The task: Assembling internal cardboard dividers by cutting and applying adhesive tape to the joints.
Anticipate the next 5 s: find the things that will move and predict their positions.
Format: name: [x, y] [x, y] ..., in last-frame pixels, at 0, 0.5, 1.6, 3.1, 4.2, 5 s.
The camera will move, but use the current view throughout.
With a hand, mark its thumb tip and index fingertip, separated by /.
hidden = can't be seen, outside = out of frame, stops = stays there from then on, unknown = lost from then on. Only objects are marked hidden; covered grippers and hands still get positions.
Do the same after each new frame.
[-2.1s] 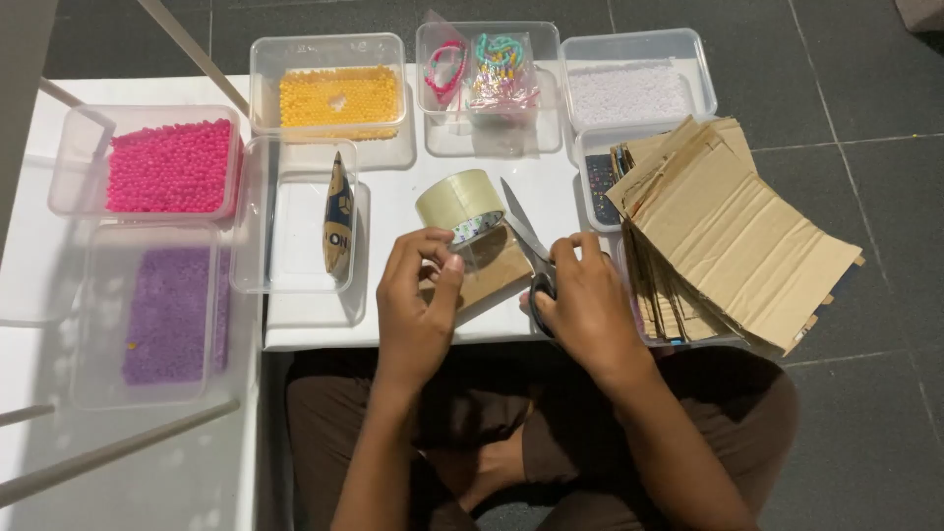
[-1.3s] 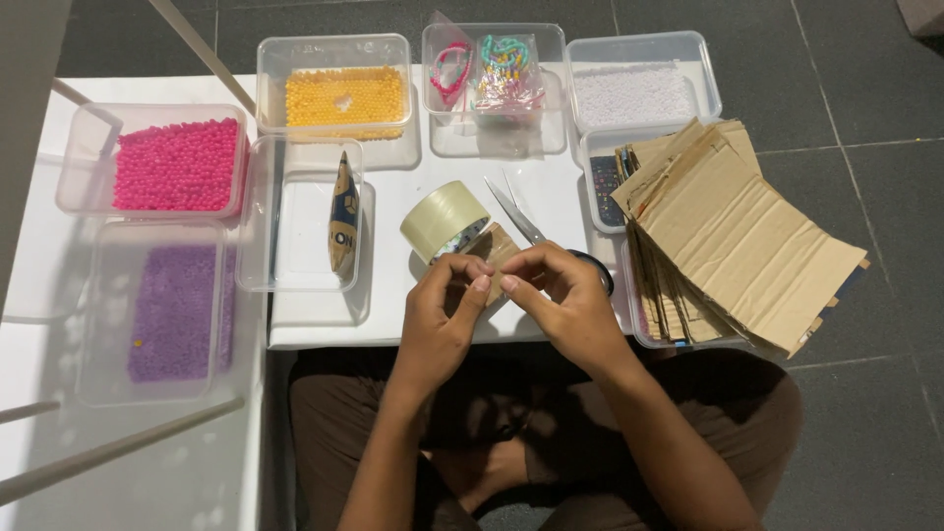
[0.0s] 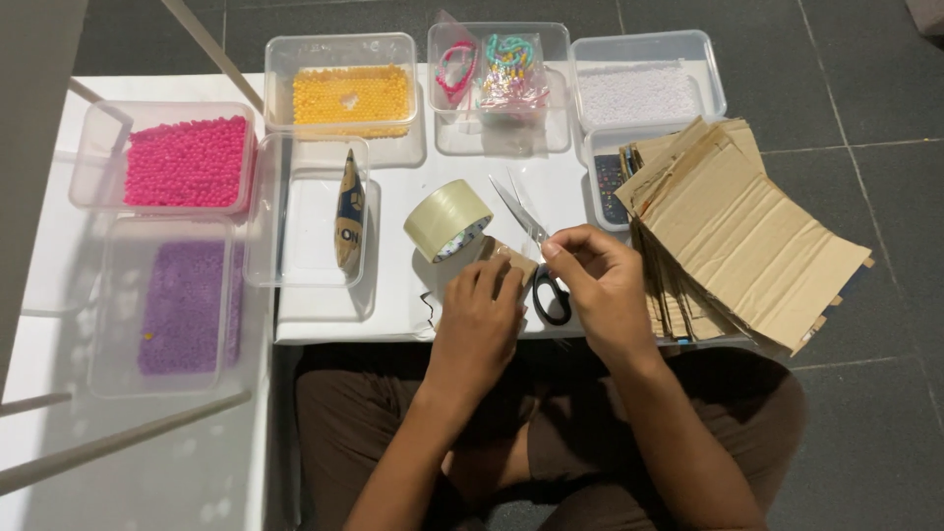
folded cardboard divider: [503, 263] [505, 275] [506, 287] [547, 312] [542, 322] [529, 325]
strip of clear tape: [537, 263] [538, 258] [578, 253] [572, 264] [557, 274] [539, 286]
left hand: [519, 306]/[519, 273] [519, 303]/[496, 271] [528, 308]/[499, 261] [538, 298]/[536, 273] [537, 328]/[531, 306] [535, 334]/[489, 301]
right hand: [545, 248]/[546, 249] [543, 240]/[543, 241] [602, 248]/[597, 246] [581, 246]/[585, 249] [570, 265]/[566, 270] [560, 282]/[556, 284]

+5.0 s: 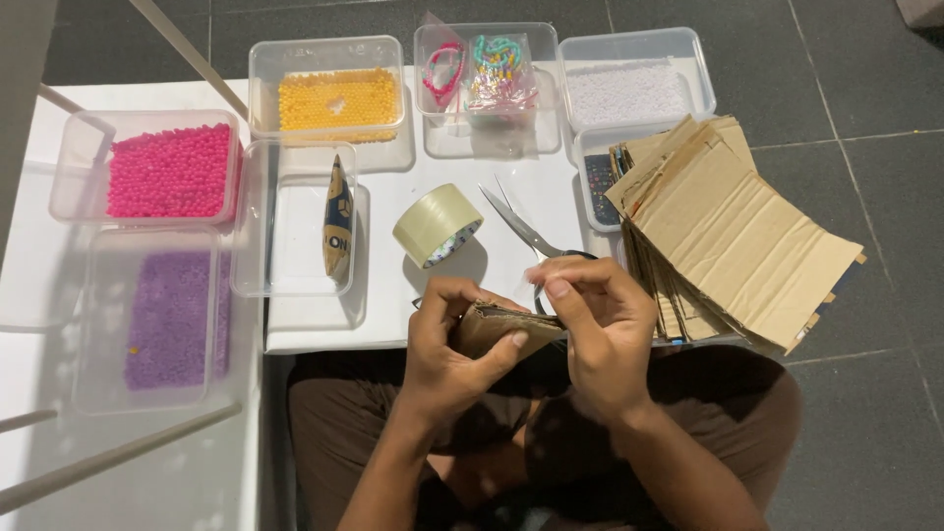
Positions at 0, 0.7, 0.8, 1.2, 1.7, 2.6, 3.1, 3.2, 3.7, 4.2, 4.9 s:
folded cardboard divider: [509, 330] [506, 328] [506, 329] [507, 329] [506, 330] [506, 330] [513, 328] [515, 335] [514, 347] [512, 356] [512, 362]
strip of clear tape: [528, 288] [528, 295] [528, 296] [528, 301] [525, 306] [519, 309] hidden hidden hidden hidden hidden
left hand: [525, 336]/[479, 303] [536, 341]/[485, 308] [537, 344]/[489, 310] [525, 349]/[485, 305] [530, 347]/[484, 301] [522, 352]/[504, 313] [515, 336]/[504, 293] [510, 338]/[508, 296] [504, 333]/[510, 303] [500, 334]/[513, 302] [509, 321]/[509, 296]
right hand: [549, 284]/[545, 285] [545, 291]/[542, 295] [547, 291]/[544, 295] [549, 310]/[549, 303] [549, 316]/[547, 310] [552, 341]/[548, 317] [536, 325]/[567, 254] [539, 324]/[573, 247] [535, 332]/[565, 250] [535, 331]/[568, 264] [531, 311]/[543, 264]

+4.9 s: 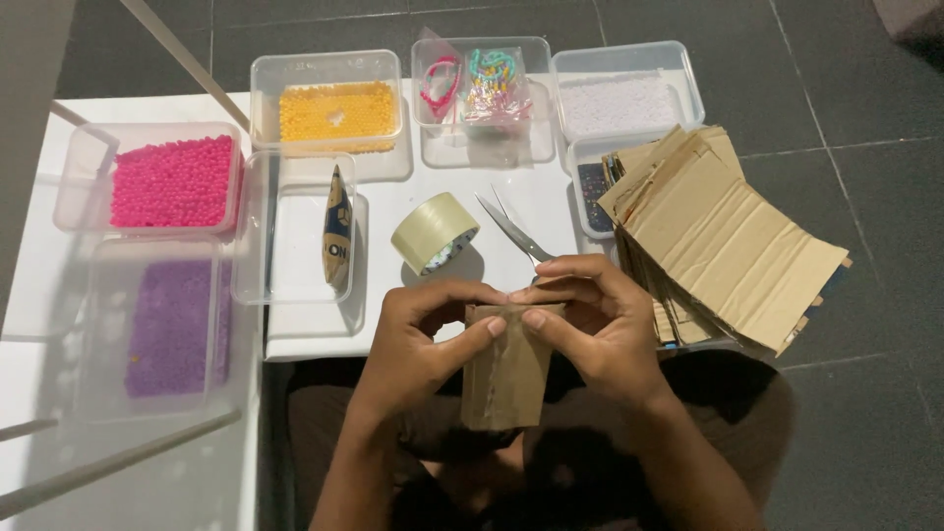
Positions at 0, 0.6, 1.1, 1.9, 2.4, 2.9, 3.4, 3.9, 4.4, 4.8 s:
folded cardboard divider: [507, 366] [516, 346] [521, 374] [529, 395] [521, 378] [503, 299] [501, 333] [500, 324] [532, 266] [501, 274]
left hand: [504, 325]/[505, 301] [510, 313]/[512, 292] [505, 327]/[511, 310] [508, 370]/[508, 348] [504, 336]/[516, 339] [493, 310]/[452, 264] [521, 338]/[508, 316] [524, 335]/[492, 282] [453, 271]/[376, 233] [433, 278]/[365, 212]
right hand: [526, 315]/[537, 269] [514, 309]/[518, 288] [522, 330]/[529, 312] [552, 388]/[534, 351] [545, 361]/[534, 348] [506, 319]/[511, 285] [505, 343]/[512, 318] [509, 336]/[511, 307] [558, 248]/[603, 223] [529, 261]/[578, 212]

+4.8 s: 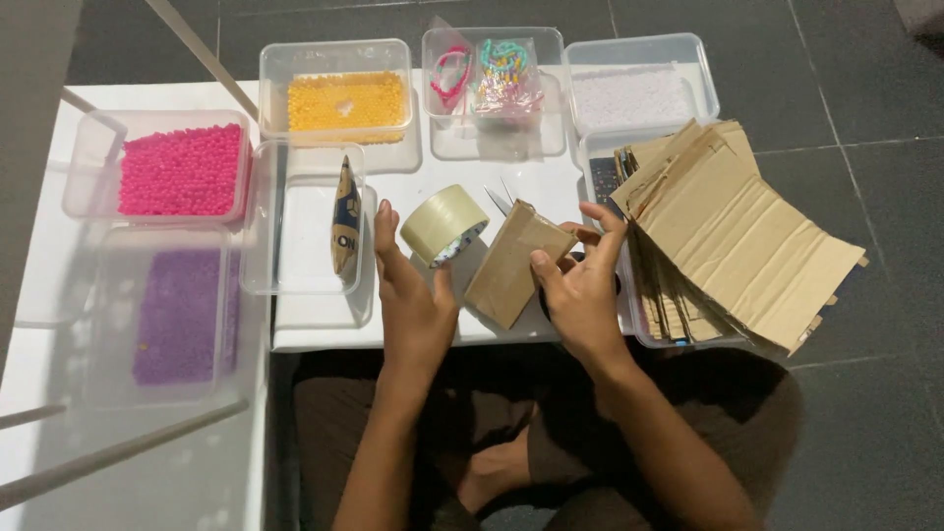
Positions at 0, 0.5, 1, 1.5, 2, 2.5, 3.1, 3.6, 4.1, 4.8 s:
roll of clear tape: [444, 226] [446, 203] [494, 248] [531, 243] [522, 250] [522, 252] [523, 256] [537, 258] [556, 255] [488, 211]
black-handled scissors: [503, 207] [503, 207] [503, 207] [503, 207] [503, 207] [503, 207] [503, 207] [503, 207] [503, 207] [553, 257]
folded cardboard divider: [516, 264] [496, 267] stops
left hand: [443, 270]/[376, 201] [444, 251]/[355, 193] [468, 287]/[399, 208] [425, 259]/[437, 228] [462, 260]/[467, 252] [466, 263]/[469, 258] [458, 265]/[463, 274] [456, 266]/[463, 278] [455, 277]/[466, 289] [417, 249]/[423, 260]
right hand: [539, 254]/[590, 206] [517, 261]/[572, 204] [592, 248]/[556, 193] [570, 265]/[557, 200] [540, 281]/[549, 199] [538, 285]/[551, 201] [560, 274]/[551, 201] [599, 249]/[542, 206] [614, 233]/[532, 214] [552, 252]/[559, 226]

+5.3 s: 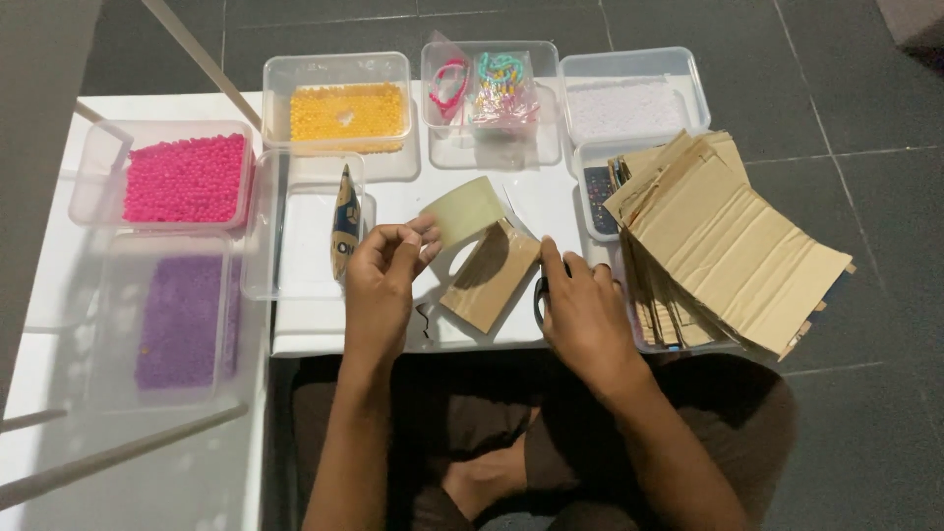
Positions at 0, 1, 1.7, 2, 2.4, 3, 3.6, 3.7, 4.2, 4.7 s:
roll of clear tape: [463, 215] [448, 206] [453, 197] [454, 199] [462, 202] [474, 208] [468, 207] [460, 214] stops
black-handled scissors: [543, 258] [496, 287] [486, 296] [479, 300] [468, 286] [472, 277] [470, 281] [475, 279] [484, 283] [555, 256]
strip of clear tape: hidden hidden hidden hidden hidden hidden hidden [412, 246] [406, 250] [404, 265]
left hand: [418, 238]/[425, 241] [394, 227]/[404, 229] [382, 225]/[388, 229] [384, 227]/[390, 229] [400, 229]/[407, 232] [412, 231]/[420, 237] [402, 232]/[409, 234] [397, 235]/[403, 239] [388, 240]/[394, 246] [397, 251]/[402, 260]
right hand: [551, 304]/[549, 245] [526, 325]/[491, 312] [530, 321]/[490, 329] [520, 339]/[482, 345] [503, 315]/[464, 320] [505, 301]/[461, 311] [501, 309]/[467, 314] [508, 308]/[465, 310] [534, 325]/[469, 311] [551, 305]/[569, 279]

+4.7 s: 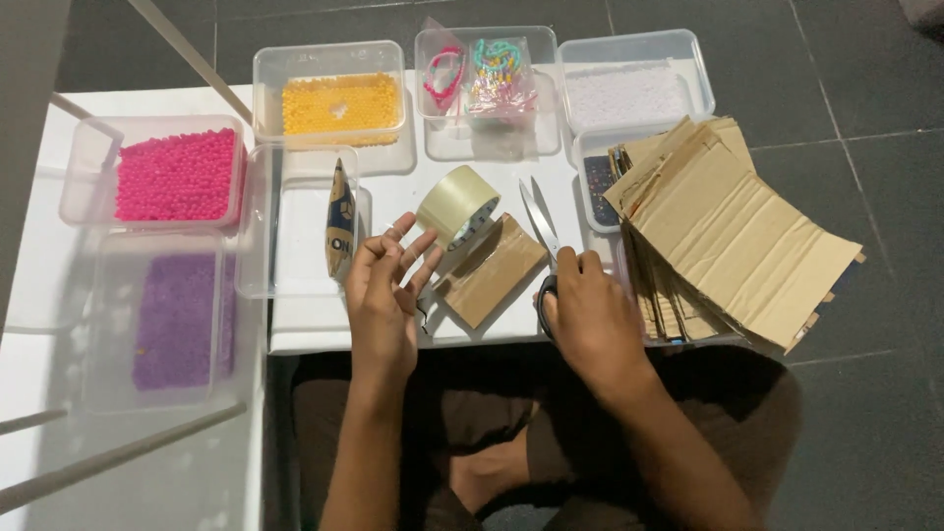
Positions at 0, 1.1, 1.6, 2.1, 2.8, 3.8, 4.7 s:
folded cardboard divider: [491, 270] [491, 270] [491, 270] [491, 270] [516, 253] [506, 276] [503, 297]
strip of clear tape: [401, 261] [395, 277] [464, 285] [500, 284] [551, 261] [524, 264] [547, 255]
left hand: [394, 247]/[399, 257] [387, 273]/[394, 283] [468, 294]/[466, 298] [493, 283]/[491, 284] [529, 289]/[511, 271] [521, 295]/[484, 248] [515, 299]/[502, 271]
right hand: [551, 300]/[570, 273] [532, 290]/[546, 266] [507, 284]/[487, 272] [514, 277]/[510, 278] [563, 252]/[558, 249] [531, 245]/[526, 244] [565, 240]/[556, 240]

